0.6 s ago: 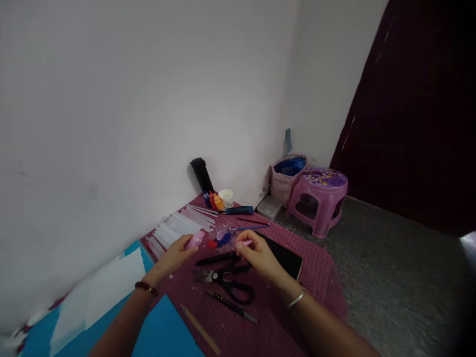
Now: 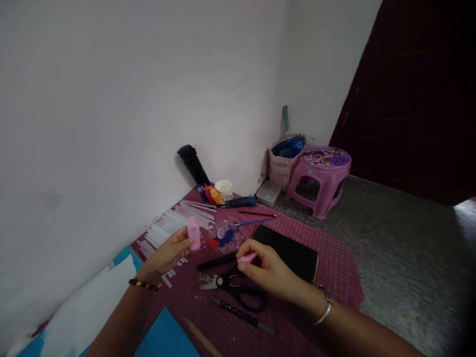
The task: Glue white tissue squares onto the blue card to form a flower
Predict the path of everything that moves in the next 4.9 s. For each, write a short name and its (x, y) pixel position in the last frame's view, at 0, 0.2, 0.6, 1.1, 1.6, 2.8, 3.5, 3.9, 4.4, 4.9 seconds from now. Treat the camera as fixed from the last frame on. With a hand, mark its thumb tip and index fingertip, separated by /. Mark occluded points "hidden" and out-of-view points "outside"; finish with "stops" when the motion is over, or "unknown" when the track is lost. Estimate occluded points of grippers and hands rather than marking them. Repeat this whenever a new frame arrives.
pink paint bottle: (194, 235) (194, 234) (201, 234) (210, 229) (208, 233) (217, 347) outside outside outside outside
pink nozzle cap: (248, 258) (246, 261) (254, 256) (257, 254) (258, 255) (248, 324) outside outside outside outside
left hand: (198, 239)/(200, 233) (198, 240)/(201, 233) (200, 239)/(204, 229) (206, 231)/(214, 225) (205, 236)/(208, 229) outside/(224, 310) outside outside outside outside
right hand: (238, 267)/(239, 263) (237, 269)/(238, 267) (244, 265)/(245, 262) (248, 262)/(249, 260) (249, 262)/(250, 261) (238, 348)/(236, 318) outside outside outside outside

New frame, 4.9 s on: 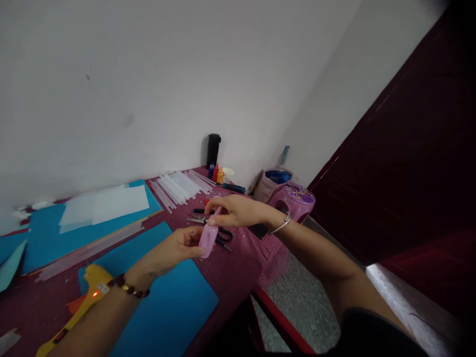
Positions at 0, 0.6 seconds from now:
pink paint bottle: (207, 240) (198, 244)
pink nozzle cap: (216, 215) (206, 220)
left hand: (209, 252)/(217, 237) (199, 257)/(205, 245)

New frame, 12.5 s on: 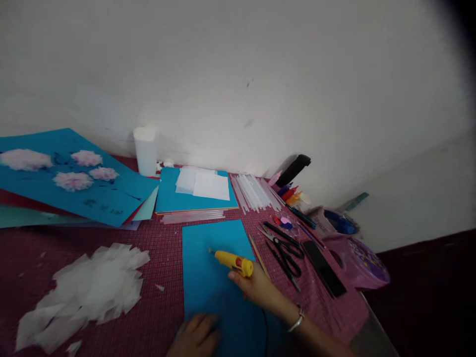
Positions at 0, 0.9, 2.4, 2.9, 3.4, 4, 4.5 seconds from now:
yellow hot glue gun: (235, 263) (235, 254) (235, 248) (236, 249) (235, 249) (236, 250) (233, 247)
right hand: (228, 275)/(227, 270) (229, 264)/(222, 254) (230, 260)/(226, 254) (231, 260)/(227, 256) (230, 260)/(227, 255) (231, 260)/(228, 258) (228, 258)/(224, 255)

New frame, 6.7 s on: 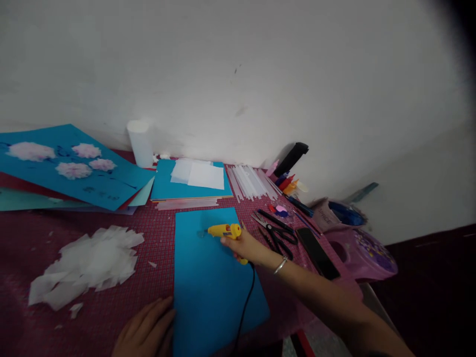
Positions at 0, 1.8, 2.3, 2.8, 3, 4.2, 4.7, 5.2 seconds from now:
yellow hot glue gun: (227, 232) hidden hidden (169, 235) (159, 243) (192, 253) (179, 260) (192, 278)
translucent glue stick: hidden (247, 183) (233, 187) (242, 185) (254, 189) (303, 307) (310, 308) (298, 294)
right hand: (221, 240)/(222, 241) (256, 190)/(251, 191) (237, 189)/(236, 188) (242, 184)/(242, 181) (257, 196)/(251, 188) (257, 279)/(252, 291) (262, 279)/(256, 298) (264, 283)/(253, 289)

